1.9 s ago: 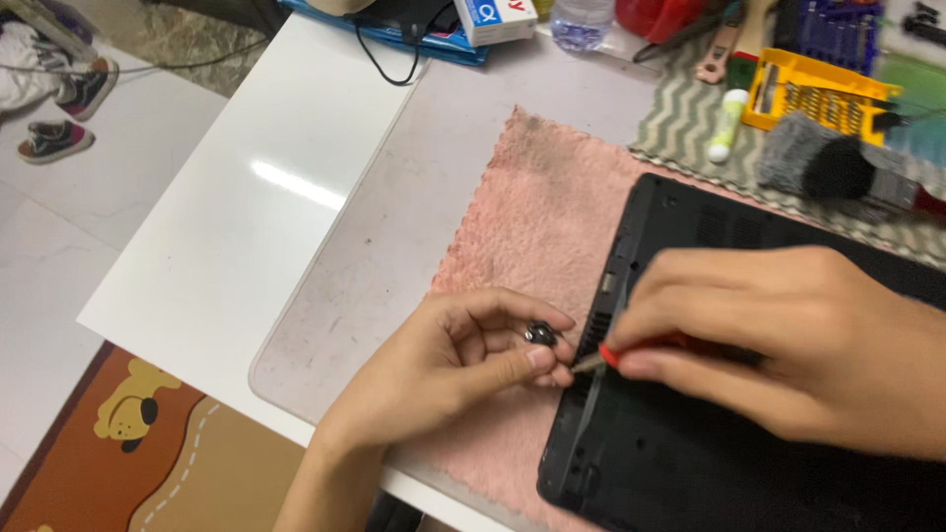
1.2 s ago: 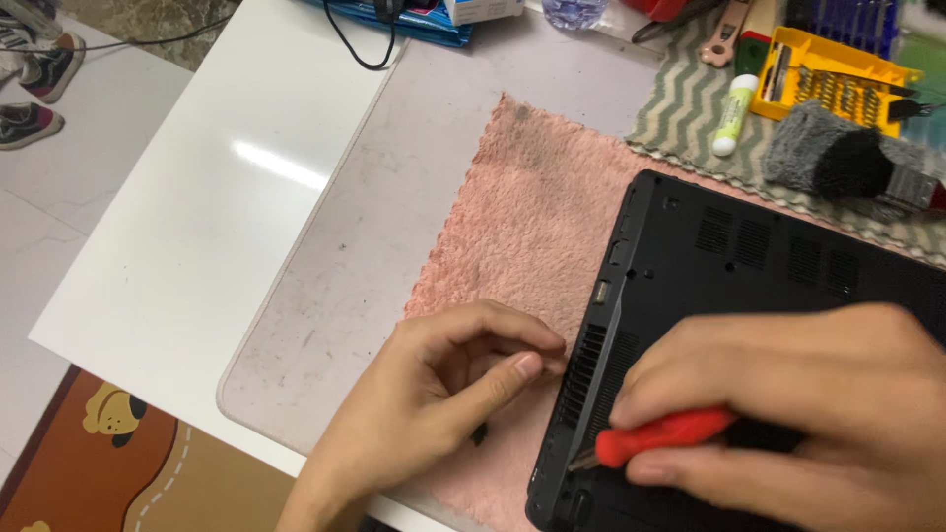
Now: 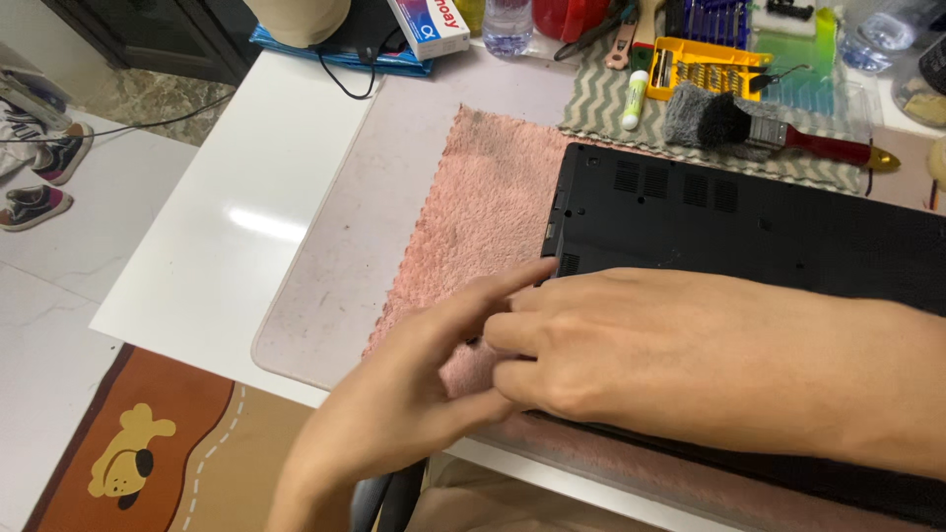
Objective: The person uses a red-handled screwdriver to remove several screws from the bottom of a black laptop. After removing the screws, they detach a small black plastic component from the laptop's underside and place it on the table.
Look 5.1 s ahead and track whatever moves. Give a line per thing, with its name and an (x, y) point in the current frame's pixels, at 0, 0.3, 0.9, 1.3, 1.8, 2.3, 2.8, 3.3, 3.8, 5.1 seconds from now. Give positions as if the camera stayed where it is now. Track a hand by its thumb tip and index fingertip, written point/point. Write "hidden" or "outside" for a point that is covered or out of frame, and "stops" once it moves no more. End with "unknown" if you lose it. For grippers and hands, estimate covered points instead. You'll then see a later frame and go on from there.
red-handled screwdriver: hidden hidden hidden (525, 361) (519, 356) hidden hidden hidden (547, 329) (542, 376)
left hand: (520, 393)/(549, 264) (543, 387)/(531, 329) (575, 388)/(558, 298) (558, 383)/(546, 313) (590, 392)/(557, 298) (595, 393)/(555, 325) (575, 389)/(560, 344) (558, 377)/(551, 367) (537, 373)/(553, 350) (525, 404)/(552, 323)
right hand: (542, 403)/(566, 406) (497, 423)/(525, 343) (563, 366)/(581, 372) (548, 377)/(576, 364) (556, 370)/(549, 361) (546, 362)/(547, 331) (584, 352)/(529, 357) (572, 382)/(500, 378) (566, 380)/(603, 409) (566, 376)/(553, 375)

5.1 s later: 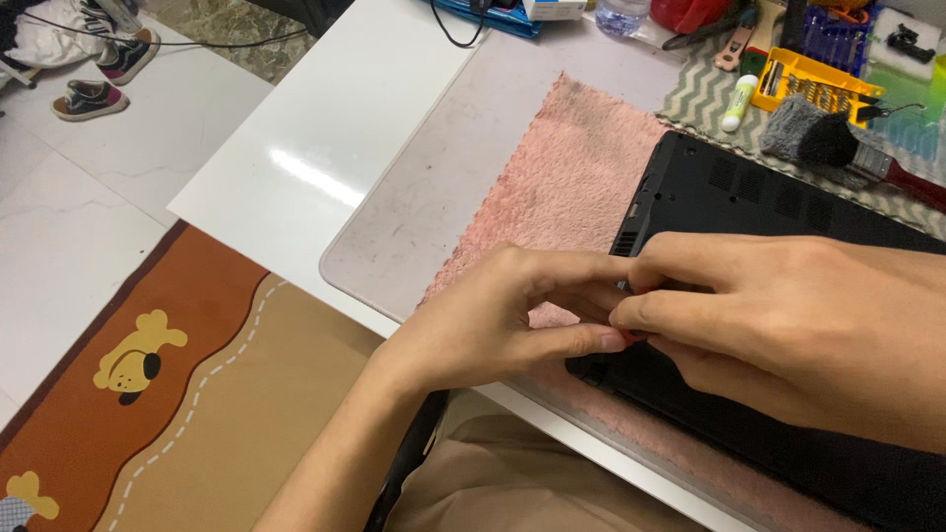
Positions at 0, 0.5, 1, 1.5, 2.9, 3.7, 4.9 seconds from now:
red-handled screwdriver: (628, 334) (632, 339) (629, 336) (615, 324) hidden hidden (622, 315)
small dark magnet with screws: hidden hidden hidden (551, 301) (577, 281) (569, 295) hidden
left hand: (625, 348)/(663, 279) (621, 347)/(670, 307) (656, 370)/(630, 321) (653, 367)/(608, 323) (664, 342)/(691, 244) (595, 347)/(613, 324) (558, 333)/(588, 323)
right hand: (655, 338)/(640, 335) (620, 371)/(665, 336) (615, 394)/(641, 324) (606, 385)/(640, 323) (653, 323)/(644, 323) (677, 313)/(667, 323) (685, 360)/(665, 385)

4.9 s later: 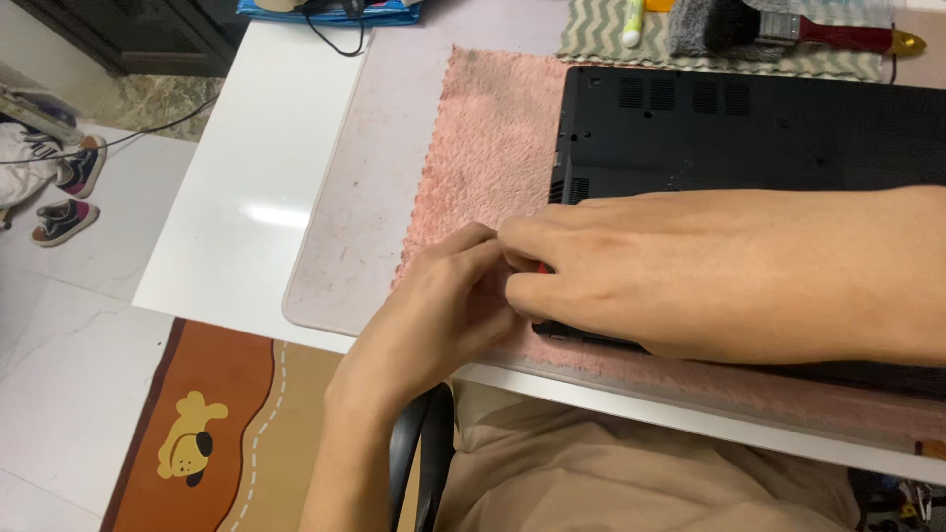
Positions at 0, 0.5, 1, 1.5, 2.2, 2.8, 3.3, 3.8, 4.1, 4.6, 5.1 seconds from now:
red-handled screwdriver: (542, 269) (544, 273) (546, 277) (548, 281) (550, 288) (544, 268) hidden hidden hidden hidden (548, 303)
small dark magnet with screws: hidden (494, 282) (528, 304) (541, 311) (529, 302) (532, 304) (534, 305) (530, 302) (532, 309) stops
left hand: (499, 304)/(525, 285) (498, 298)/(520, 258) (532, 319)/(526, 321) (537, 318)/(545, 310) (534, 316)/(547, 305) (529, 309)/(524, 318) (531, 313)/(544, 297) (536, 318)/(534, 314) (533, 317)/(530, 318) (539, 320)/(524, 322) (526, 320)/(531, 326)
right hand: (612, 293)/(599, 323) (547, 329)/(548, 289) (577, 306)/(580, 303) (536, 303)/(569, 293) (554, 318)/(604, 288) (603, 306)/(576, 323) (621, 269)/(551, 295) (590, 304)/(565, 305) (577, 320)/(570, 315) (635, 277)/(582, 308) (569, 297)/(534, 318)

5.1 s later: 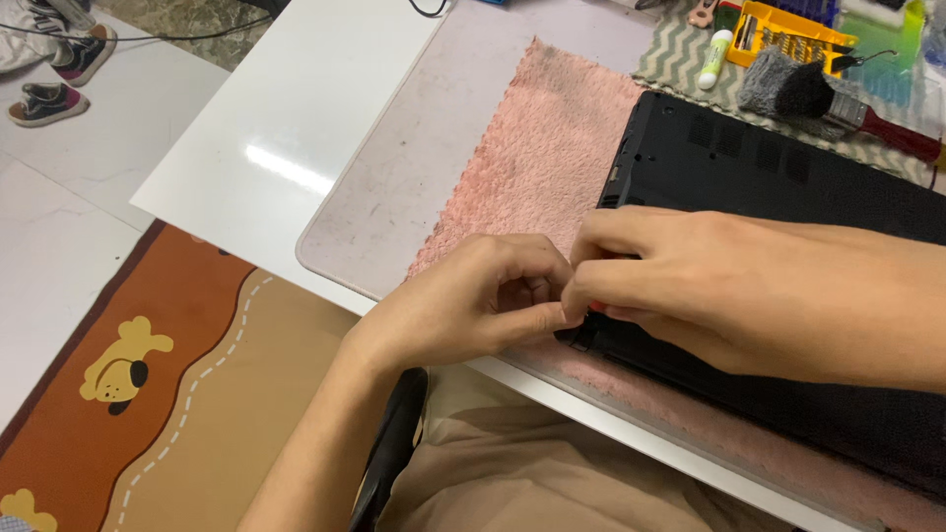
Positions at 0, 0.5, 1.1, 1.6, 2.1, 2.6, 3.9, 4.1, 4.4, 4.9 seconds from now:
red-handled screwdriver: (597, 306) (601, 294) (650, 243) (660, 237) (606, 283) hidden (599, 301) (600, 276) (600, 280) (600, 286)
small dark magnet with screws: (585, 306) (587, 306) (596, 278) (585, 276) (581, 284) (572, 296) hidden hidden hidden (588, 288)
left hand: (573, 317)/(574, 324) (582, 313)/(586, 314) (588, 286)/(612, 270) (577, 284)/(600, 264) (587, 299)/(591, 288) (594, 318)/(589, 309) (582, 307)/(589, 311) (593, 304)/(592, 301) (590, 308)/(566, 311) (595, 308)/(578, 305)
right hand: (619, 305)/(580, 316) (608, 308)/(601, 303) (629, 269)/(618, 263) (624, 262)/(619, 255) (586, 308)/(640, 286) (640, 308)/(604, 323) (631, 303)/(602, 316) (583, 295)/(604, 285) (593, 305)/(609, 300) (596, 309)/(618, 291)

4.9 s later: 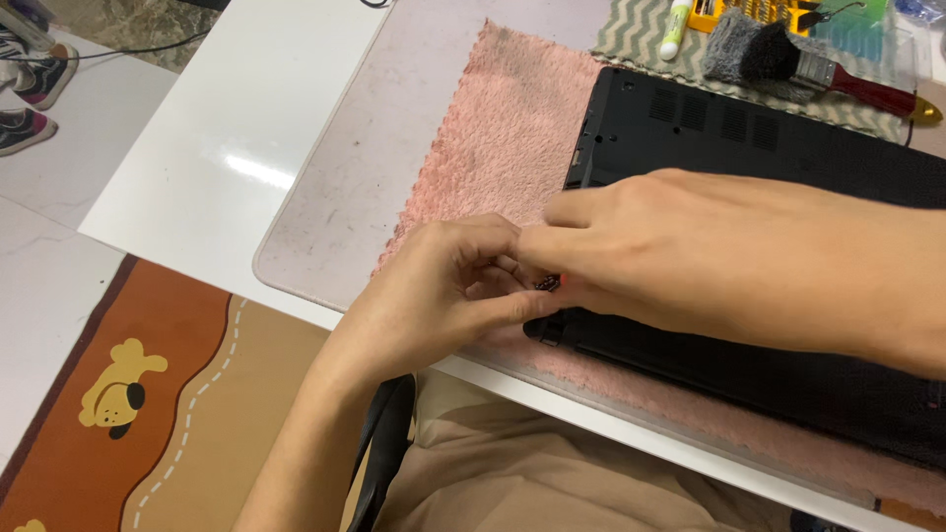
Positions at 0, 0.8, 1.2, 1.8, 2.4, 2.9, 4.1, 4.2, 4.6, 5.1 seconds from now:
red-handled screwdriver: (562, 278) (565, 257) (567, 245) (576, 242) (595, 227) (647, 162) (674, 198) (665, 201) (640, 239) (642, 226)
small dark magnet with screws: (547, 282) (534, 289) hidden hidden (557, 262) (562, 219) (480, 180) (483, 180) (492, 177) (503, 174)
left hand: (556, 302)/(538, 301) (548, 308)/(536, 300) (545, 309)/(543, 307) (546, 302)/(551, 304) (552, 274)/(573, 254) (579, 236)/(575, 208) (496, 181)/(528, 155) (492, 172)/(523, 149) (493, 156)/(531, 160) (498, 166)/(522, 140)
right hand: (560, 302)/(581, 281) (581, 293)/(573, 290) (586, 278)/(545, 306) (636, 276)/(565, 292) (592, 254)/(576, 261) (600, 203)/(596, 160) (662, 228)/(674, 146) (663, 234)/(669, 157) (652, 286)/(621, 211) (648, 263)/(660, 182)

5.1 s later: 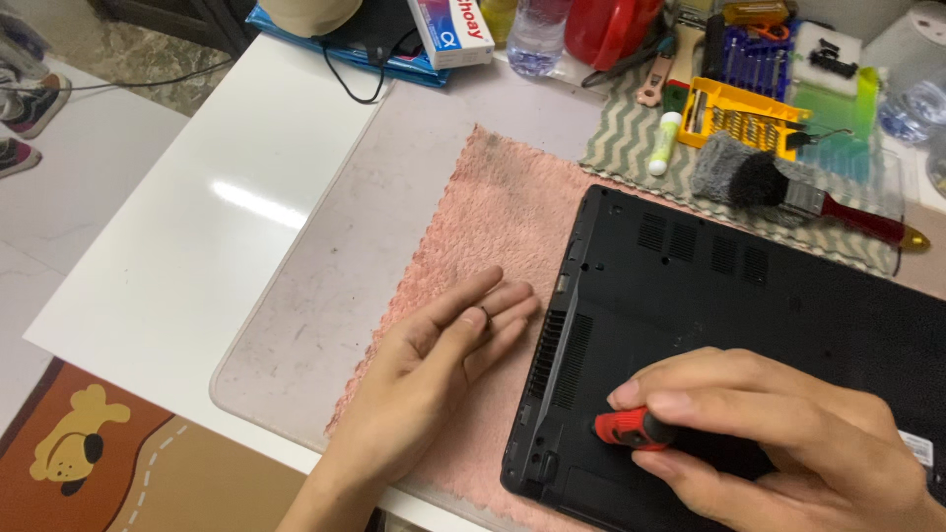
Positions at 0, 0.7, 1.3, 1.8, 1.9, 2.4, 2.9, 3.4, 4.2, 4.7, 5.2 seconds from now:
red-handled screwdriver: (628, 429) (627, 464) (652, 486) (642, 470) (670, 484) (701, 510) hidden hidden (608, 441) (631, 440) (621, 430)
small dark magnet with screws: (483, 313) (521, 335) (577, 440) (586, 439) (602, 446) hidden hidden hidden (592, 471) (608, 478) (587, 463)
left hand: (477, 312)/(505, 271) (525, 353)/(537, 326) (594, 470)/(591, 358) (609, 468)/(605, 333) (614, 467)/(615, 334) (616, 478)/(640, 362) (597, 484)/(621, 399) (601, 504)/(617, 373) (590, 496)/(614, 352) (596, 497)/(620, 357) (579, 482)/(614, 372)
right hand: (635, 465)/(648, 389) (647, 477)/(624, 465) (640, 511)/(651, 484) (644, 477)/(637, 457) (670, 478)/(660, 427) (684, 531)/(700, 476) (705, 506)/(618, 507) (585, 511)/(582, 435) (596, 486)/(630, 436) (636, 459)/(640, 455) (592, 463)/(653, 440)

